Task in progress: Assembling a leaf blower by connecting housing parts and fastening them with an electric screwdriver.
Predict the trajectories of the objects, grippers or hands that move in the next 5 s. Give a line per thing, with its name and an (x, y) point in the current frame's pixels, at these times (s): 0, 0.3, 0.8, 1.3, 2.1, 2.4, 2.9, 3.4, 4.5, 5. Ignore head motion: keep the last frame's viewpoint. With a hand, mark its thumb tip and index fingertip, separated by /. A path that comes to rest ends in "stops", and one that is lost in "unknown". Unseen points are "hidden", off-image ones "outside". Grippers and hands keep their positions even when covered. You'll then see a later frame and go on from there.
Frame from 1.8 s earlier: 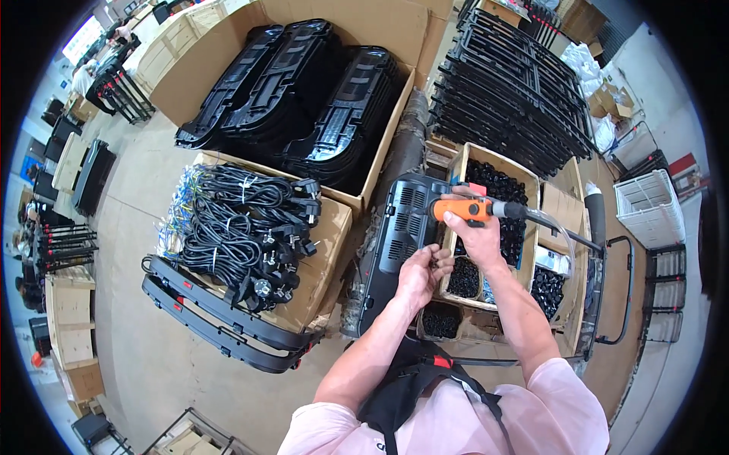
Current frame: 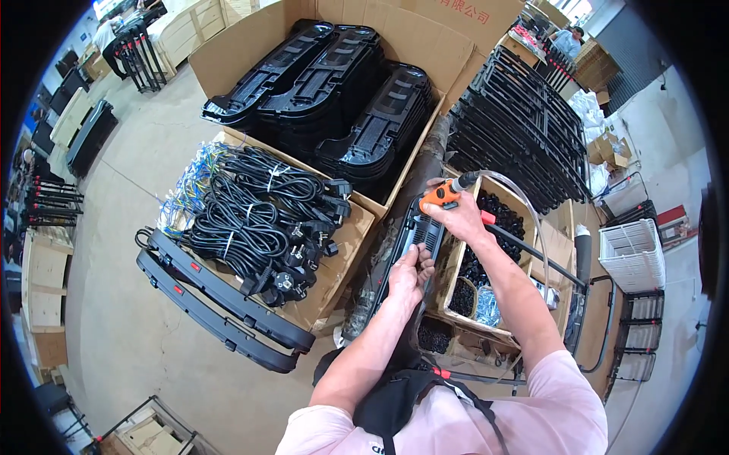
orange electric screwdriver: (442, 195) (464, 218) (475, 231) (463, 225) (444, 211) (471, 255) (465, 307) (444, 299) (435, 298) (453, 322)
left hand: (412, 246)/(424, 247) (405, 240)/(416, 239) (403, 237)/(415, 235) (434, 271)/(439, 279) (418, 306)/(427, 304) (394, 300)/(407, 301) (387, 302)/(399, 302) (401, 317)/(413, 317) (388, 322)/(398, 323) (381, 314)/(392, 314)
right hand: (429, 210)/(432, 191) (447, 227)/(452, 202) (458, 238)/(462, 214) (445, 232)/(452, 208) (426, 226)/(430, 211) (451, 268)/(458, 239) (446, 323)/(452, 292) (423, 316)/(431, 287) (410, 316)/(417, 288) (432, 338)/(441, 307)

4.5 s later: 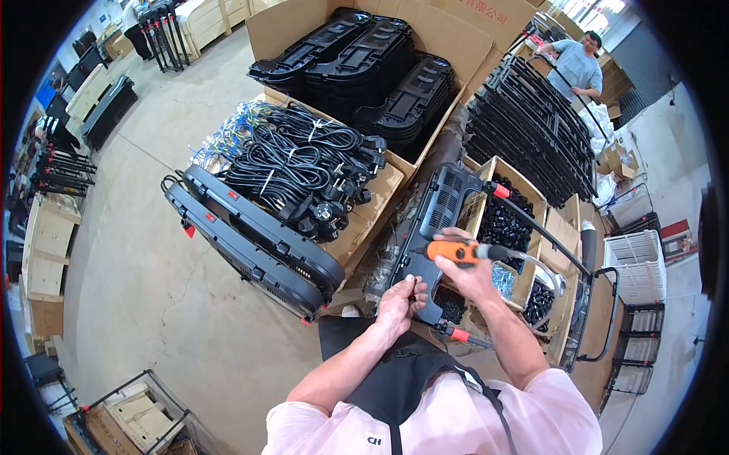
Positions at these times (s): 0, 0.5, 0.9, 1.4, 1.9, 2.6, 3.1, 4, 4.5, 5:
orange electric screwdriver: (457, 251) (476, 272) (473, 268) (452, 269) (437, 272) (542, 345) (504, 366) (477, 325) stops
black vented housing with tubular frame: (432, 227) (432, 227) (432, 227) (432, 227) (432, 227) (432, 227) (432, 227) (432, 227) (416, 233) (393, 251)
left hand: (409, 277)/(419, 280) (404, 269)/(414, 270) (405, 270)/(415, 268) (405, 272)/(413, 268) (413, 279)/(424, 277) (463, 247)/(474, 256) (477, 302)/(469, 299) (465, 327)/(446, 328) (464, 349)/(452, 346) (426, 351)/(433, 350)
right hand: (437, 260)/(443, 234) (458, 279)/(466, 252) (455, 278)/(462, 250) (435, 279)/(441, 251) (421, 281)/(423, 258) (526, 350)/(537, 331) (495, 364)/(495, 360) (496, 368)/(487, 365) (522, 212)/(522, 214) (595, 228)/(593, 225)

